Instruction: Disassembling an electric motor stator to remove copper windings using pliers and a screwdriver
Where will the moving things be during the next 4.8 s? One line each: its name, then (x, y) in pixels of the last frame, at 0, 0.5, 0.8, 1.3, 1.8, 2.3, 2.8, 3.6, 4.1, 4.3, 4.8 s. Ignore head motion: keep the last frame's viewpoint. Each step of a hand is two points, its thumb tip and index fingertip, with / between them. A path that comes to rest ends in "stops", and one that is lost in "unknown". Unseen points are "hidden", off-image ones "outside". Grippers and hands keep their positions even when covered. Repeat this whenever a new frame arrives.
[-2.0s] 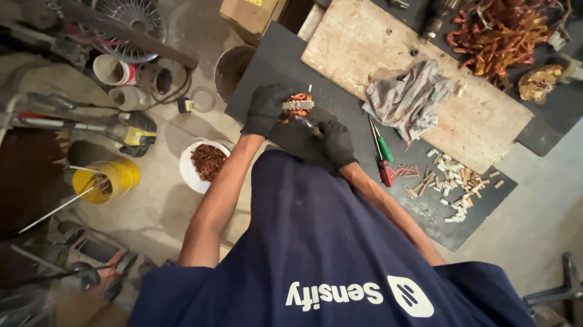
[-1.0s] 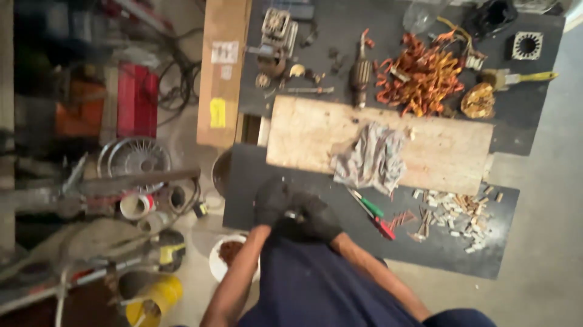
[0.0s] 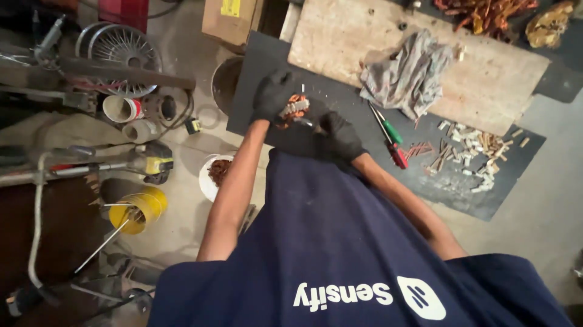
square motor stator with copper windings: (296, 107) (300, 103) (302, 103) (301, 101) (300, 102) (303, 103) (305, 106) (303, 106) (296, 103) (307, 100) (318, 99)
pliers with dark and yellow handles: (317, 128) (319, 124) (319, 124) (316, 121) (317, 120) (319, 119) (318, 121) (314, 132) (313, 133) (318, 140) (335, 158)
left hand: (296, 73)/(294, 79) (295, 78)/(294, 85) (296, 76)/(293, 85) (295, 76)/(293, 86) (296, 77)/(293, 89) (302, 81)/(300, 84) (300, 88)/(296, 96) (289, 81)/(287, 94) (278, 83)/(281, 86) (263, 86)/(267, 71) (323, 133)/(331, 86)
right hand: (318, 136)/(323, 120) (312, 134)/(323, 126) (316, 134)/(322, 126) (315, 132)/(325, 123) (313, 122)/(317, 113) (314, 127)/(317, 111) (315, 123)/(319, 111) (306, 142)/(311, 120) (298, 148)/(307, 136) (305, 145)/(306, 145) (323, 159)/(313, 161)

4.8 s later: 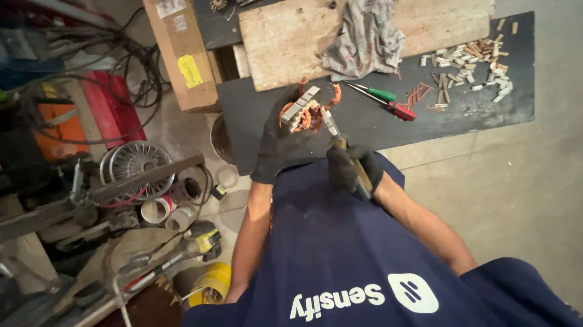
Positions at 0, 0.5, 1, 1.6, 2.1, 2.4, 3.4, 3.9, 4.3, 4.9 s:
square motor stator with copper windings: (300, 107) (313, 109) (311, 105) (310, 115) (314, 120) (312, 127) (312, 128) (311, 115) (308, 114) (310, 124)
pliers with dark and yellow handles: (340, 145) (361, 127) (365, 110) (385, 104) (388, 107) (393, 102) (383, 102) (365, 96) (364, 103) (383, 91)
left hand: (316, 129)/(299, 88) (339, 90)/(313, 68) (344, 77)/(309, 71) (336, 112)/(306, 102) (347, 114)/(324, 116) (349, 118)/(336, 127) (342, 122)/(324, 125) (341, 112)/(309, 96) (335, 106)/(304, 85) (299, 130)/(299, 107)
right hand: (329, 152)/(322, 158) (369, 124)/(361, 134) (379, 141)/(361, 105) (415, 132)/(385, 113) (407, 132)/(387, 108) (410, 126)/(390, 104) (395, 109)/(416, 61) (365, 102)/(365, 82) (368, 112)/(368, 104) (386, 120)/(379, 84)

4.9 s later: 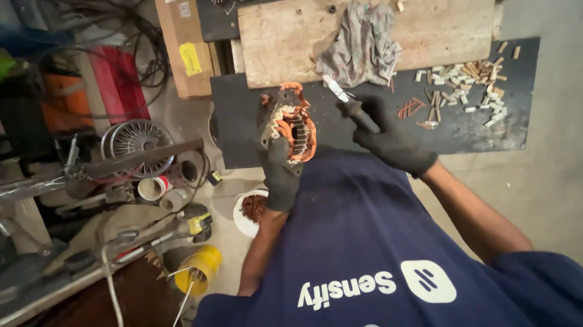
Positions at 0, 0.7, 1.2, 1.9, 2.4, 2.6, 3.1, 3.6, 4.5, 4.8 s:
square motor stator with copper windings: (289, 127) (294, 139) (299, 139) (306, 128) (291, 117) (291, 119) (286, 121) (258, 145) (283, 159) (292, 170)
pliers with dark and yellow handles: (352, 107) (352, 138) (346, 133) (345, 120) (327, 120) (322, 123) (355, 120) (352, 143) (337, 167) (351, 156)
small copper wire scrap: hidden hidden hidden hidden hidden (300, 81) (276, 64) stops
left hand: (268, 135)/(271, 112) (281, 152)/(279, 126) (284, 148)/(275, 121) (292, 139)/(275, 111) (298, 122)/(273, 94) (295, 119)/(267, 92) (265, 108)/(281, 103) (244, 119)/(262, 106) (283, 159)/(290, 135) (289, 173)/(289, 151)
right hand: (351, 136)/(350, 99) (369, 159)/(352, 149) (362, 150)/(345, 141) (361, 138)/(346, 130) (329, 141)/(327, 128) (323, 144)/(324, 130) (344, 132)/(346, 126) (356, 174)/(340, 137) (359, 196)/(328, 175) (375, 178)/(352, 157)

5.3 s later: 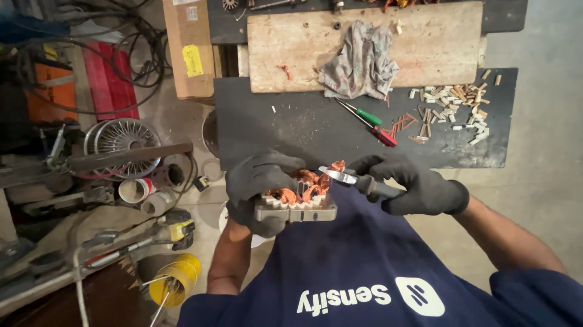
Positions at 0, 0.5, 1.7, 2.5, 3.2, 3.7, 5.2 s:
square motor stator with copper windings: (296, 200) (284, 189) (292, 178) (311, 200) (301, 146) (299, 108) (285, 130)
pliers with dark and yellow handles: (363, 183) (343, 178) (356, 157) (364, 178) (337, 145) (340, 121) (332, 174)
left hand: (295, 174)/(302, 152) (273, 176)/(281, 157) (286, 210)/(303, 166) (283, 195)/(303, 174) (261, 135)/(272, 114) (264, 106)/(292, 85) (257, 118)/(264, 105)
right hand: (374, 209)/(366, 198) (367, 211)/(345, 190) (378, 180)/(352, 163) (376, 208)/(369, 198) (338, 181)/(337, 164) (336, 155)/(336, 134) (362, 186)/(331, 168)

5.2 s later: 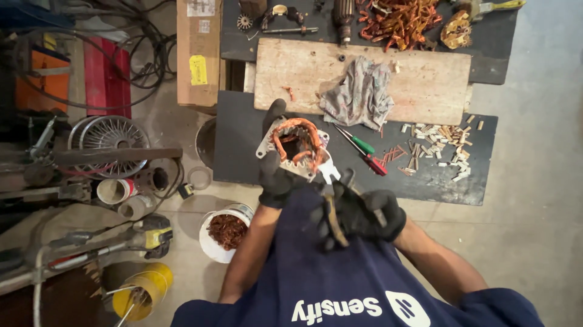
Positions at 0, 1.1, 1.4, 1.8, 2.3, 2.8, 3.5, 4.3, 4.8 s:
square motor stator with copper windings: (293, 145) (306, 138) (308, 127) (279, 102) (268, 159) (247, 166) (223, 156) (268, 133) (272, 143)
pliers with dark and yellow handles: (336, 193) (343, 164) (340, 163) (336, 137) (338, 134) (303, 92) (291, 95) (282, 106) (285, 95)
curled copper winding piece: (319, 156) (329, 159) (329, 152) (327, 116) (317, 117) (289, 89) (281, 86) (285, 76) (285, 76)
left hand: (269, 131)/(276, 119) (262, 110)/(268, 98) (265, 96)/(270, 84) (228, 108)/(233, 87) (264, 140)/(249, 141) (247, 147)/(237, 152) (218, 140)/(208, 140) (280, 130)/(267, 112) (291, 147)/(269, 121)
right hand: (364, 207)/(336, 186) (338, 171)/(330, 149) (323, 177)/(323, 161) (323, 151)/(331, 135) (339, 144)/(339, 130) (311, 110)/(302, 95) (300, 124)/(299, 110) (292, 117)/(277, 112) (304, 98)/(276, 85)

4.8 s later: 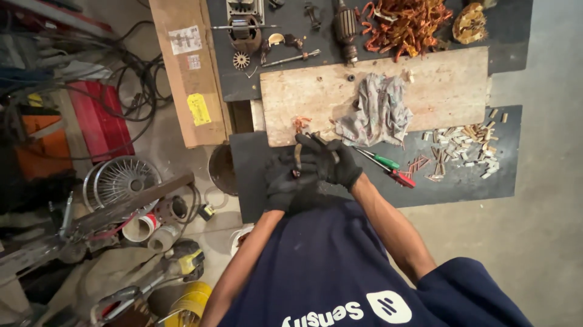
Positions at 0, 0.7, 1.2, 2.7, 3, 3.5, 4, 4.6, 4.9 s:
pliers with dark and yellow handles: (311, 145) (316, 151) (304, 143) (417, 66) (359, 132) (330, 152) (320, 156) (408, 90) (418, 85)
small copper wire scrap: (296, 124) (296, 124) (296, 124) (296, 124) (296, 124) (296, 124) (311, 125) (405, 53) hidden
left hand: (314, 173)/(285, 150) (298, 166)/(284, 152) (295, 160)/(275, 150) (285, 193)/(259, 189) (290, 200)/(265, 198) (274, 197)/(263, 201) (268, 192)/(260, 198) (286, 210)/(285, 210) (327, 246)/(324, 236)
right hand: (331, 146)/(298, 136) (327, 164)/(313, 157) (319, 148)/(290, 134) (438, 70)/(407, 58) (396, 118)/(388, 113) (336, 160)/(325, 155) (333, 161)/(319, 159) (411, 100)/(413, 98) (429, 93)/(405, 85)

